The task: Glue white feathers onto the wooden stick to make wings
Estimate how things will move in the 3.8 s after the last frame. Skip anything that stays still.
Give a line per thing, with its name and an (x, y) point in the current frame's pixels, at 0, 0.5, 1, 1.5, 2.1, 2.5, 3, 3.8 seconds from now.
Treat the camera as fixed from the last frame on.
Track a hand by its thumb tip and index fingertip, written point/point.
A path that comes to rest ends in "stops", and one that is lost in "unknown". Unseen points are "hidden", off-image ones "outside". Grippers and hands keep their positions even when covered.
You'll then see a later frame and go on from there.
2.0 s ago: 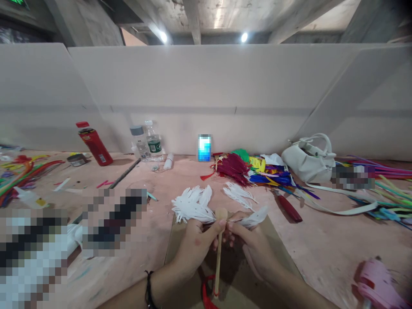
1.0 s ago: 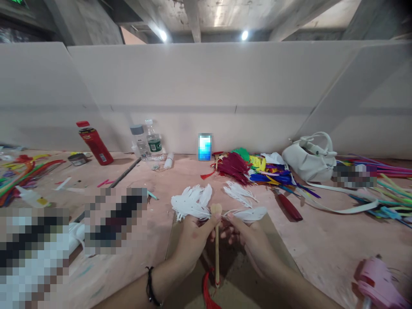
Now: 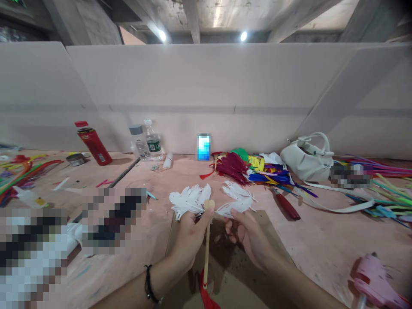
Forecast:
wooden stick with red tassel: (207, 245) (217, 243) (224, 241) (223, 240) (223, 241) (219, 243) (211, 243) (211, 240)
white feather: (230, 208) (249, 212) (251, 205) (247, 206) (248, 207) (246, 214) (233, 209) (231, 207)
white feather: (184, 203) (195, 209) (201, 207) (203, 210) (205, 211) (193, 210) (184, 202) (183, 201)
left hand: (217, 207)/(215, 216) (220, 214)/(218, 223) (227, 217)/(225, 222) (229, 222)/(227, 232) (232, 223)/(227, 238) (228, 220)/(225, 231) (217, 210)/(210, 223) (214, 209)/(209, 217)
right hand: (231, 209)/(231, 216) (228, 213)/(230, 222) (229, 213)/(230, 216) (231, 217)/(234, 223) (232, 221)/(235, 228) (225, 218)/(225, 227) (238, 204)/(237, 218) (234, 206)/(237, 215)

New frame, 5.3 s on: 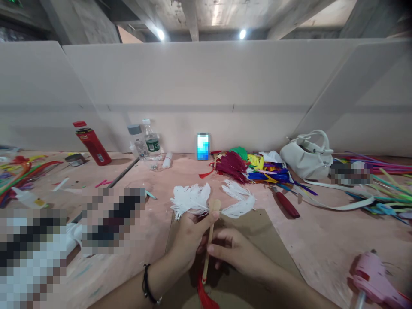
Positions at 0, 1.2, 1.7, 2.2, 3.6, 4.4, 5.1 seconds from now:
wooden stick with red tassel: (210, 241) (213, 237) (221, 223) (205, 234) (222, 253) (224, 261) (224, 261)
white feather: (238, 209) (237, 199) (247, 195) (234, 190) (241, 212) (232, 226) (232, 226)
white feather: (192, 201) (183, 199) (200, 184) (230, 178) (269, 187) (211, 249) (208, 227)
left hand: (219, 211)/(214, 220) (202, 201)/(210, 201) (203, 198)/(206, 200) (212, 201)/(212, 209) (222, 220)/(224, 233) (221, 212)/(220, 227) (220, 224)/(223, 231)
right hand: (205, 248)/(198, 251) (206, 242)/(210, 247) (214, 224)/(219, 236) (231, 211)/(227, 212) (244, 192)/(244, 196) (233, 220)/(224, 217) (228, 222)/(221, 221)

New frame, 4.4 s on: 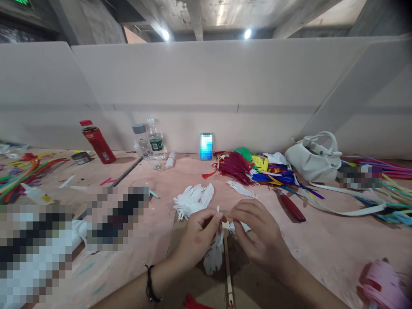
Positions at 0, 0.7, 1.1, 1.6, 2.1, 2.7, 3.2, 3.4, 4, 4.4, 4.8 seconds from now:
white feather: (215, 251) (212, 228) (216, 231) (219, 232) (215, 227) (216, 233) (208, 269) (204, 270) (211, 271) (210, 271) (216, 237)
left hand: (225, 213)/(224, 229) (223, 225)/(227, 233) (222, 229)/(221, 243) (229, 228)/(238, 234) (226, 223)/(237, 217) (228, 225)/(238, 229) (228, 228)/(227, 246) (229, 226)/(226, 241) (225, 222)/(229, 237) (229, 225)/(226, 243) (224, 228)/(220, 242)
right hand: (237, 222)/(228, 218) (232, 224)/(224, 222) (231, 226)/(224, 228) (236, 218)/(232, 220) (236, 221)/(229, 218) (228, 215)/(228, 220) (231, 223)/(230, 228) (234, 222)/(231, 228) (230, 218)/(229, 224) (229, 223)/(230, 228) (234, 226)/(235, 231)

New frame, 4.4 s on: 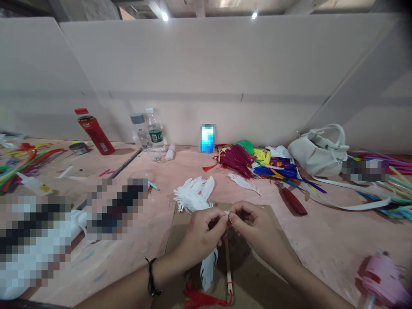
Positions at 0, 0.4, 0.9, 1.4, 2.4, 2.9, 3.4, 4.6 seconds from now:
wooden stick with red tassel: (228, 255) (228, 255) (228, 255) (228, 255) (228, 255) (228, 255) (228, 255) (204, 238)
white feather: (238, 222) (238, 222) (238, 222) (238, 222) (238, 222) (238, 222) (238, 222) (264, 242)
white feather: (209, 262) (216, 229) (214, 229) (216, 224) (201, 246) (222, 235) (228, 188) (221, 192)
white feather: (244, 183) (244, 183) (244, 183) (244, 183) (244, 183) (244, 183) (244, 183) (279, 165)
left hand: (229, 218)/(226, 234) (225, 220)/(220, 234) (226, 214)/(229, 223) (226, 218)/(231, 228) (223, 218)/(229, 217) (226, 218)/(233, 213) (231, 211)/(229, 217) (225, 222)/(225, 224)
right hand: (230, 215)/(231, 220) (235, 219)/(236, 223) (235, 208)/(237, 212) (230, 214)/(230, 216) (278, 204)/(278, 210) unknown

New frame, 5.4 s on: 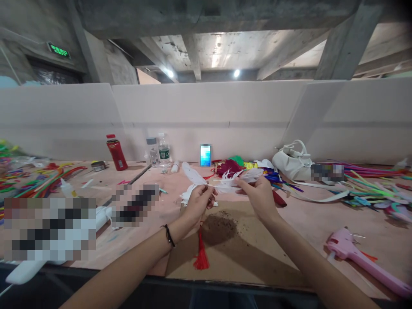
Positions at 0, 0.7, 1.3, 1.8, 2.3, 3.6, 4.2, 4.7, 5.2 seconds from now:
wooden stick with red tassel: (203, 209) (201, 213) (199, 214) (197, 213) (200, 220) (196, 222) (210, 217) (211, 240) (211, 240)
white feather: (230, 186) (225, 188) (229, 190) (227, 186) (235, 193) (225, 190) (232, 193) (241, 228) (241, 228)
white feather: (193, 175) (192, 173) (191, 173) (186, 172) (193, 176) (188, 175) (196, 179) (212, 194) (209, 205)
white feather: (246, 176) (240, 181) (236, 178) (233, 175) (242, 181) (235, 177) (240, 178) (242, 174) (235, 187)
left hand: (215, 187)/(215, 193) (213, 184)/(214, 194) (212, 185)/(212, 194) (208, 183)/(207, 191) (216, 188)/(217, 196) (210, 187)/(209, 193) (219, 191)/(220, 196) (224, 207)/(214, 198) (216, 188)/(212, 196)
right hand: (235, 177)/(239, 176) (229, 183)/(233, 185) (237, 178)/(238, 175) (242, 174)/(243, 172) (224, 188)/(226, 192) (246, 171)/(246, 171) (237, 179)/(240, 184) (244, 176)/(244, 177) (223, 211)/(214, 207)

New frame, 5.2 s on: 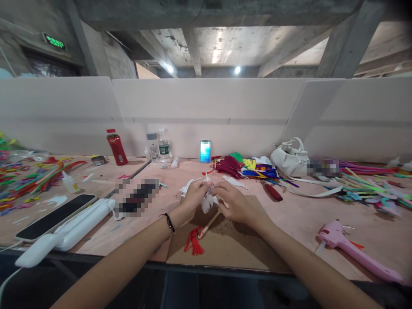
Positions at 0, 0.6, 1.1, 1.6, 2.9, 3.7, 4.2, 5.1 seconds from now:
white feather: (208, 197) (212, 207) (212, 200) (217, 195) (224, 209) stops
pink hot glue gun: (347, 245) (347, 245) (347, 245) (347, 245) (312, 220) (277, 224) stops
left hand: (215, 182)/(211, 190) (224, 196)/(226, 195) (223, 190)/(225, 196) (220, 190)/(222, 196) (231, 204)/(227, 213) (232, 205)/(228, 213) stops
right hand: (221, 203)/(212, 199) (222, 185)/(226, 190) (221, 186)/(224, 190) (224, 183)/(225, 186) (308, 233)/(297, 228) (268, 231)/(263, 239) (267, 232)/(271, 256) (267, 233)/(270, 254)

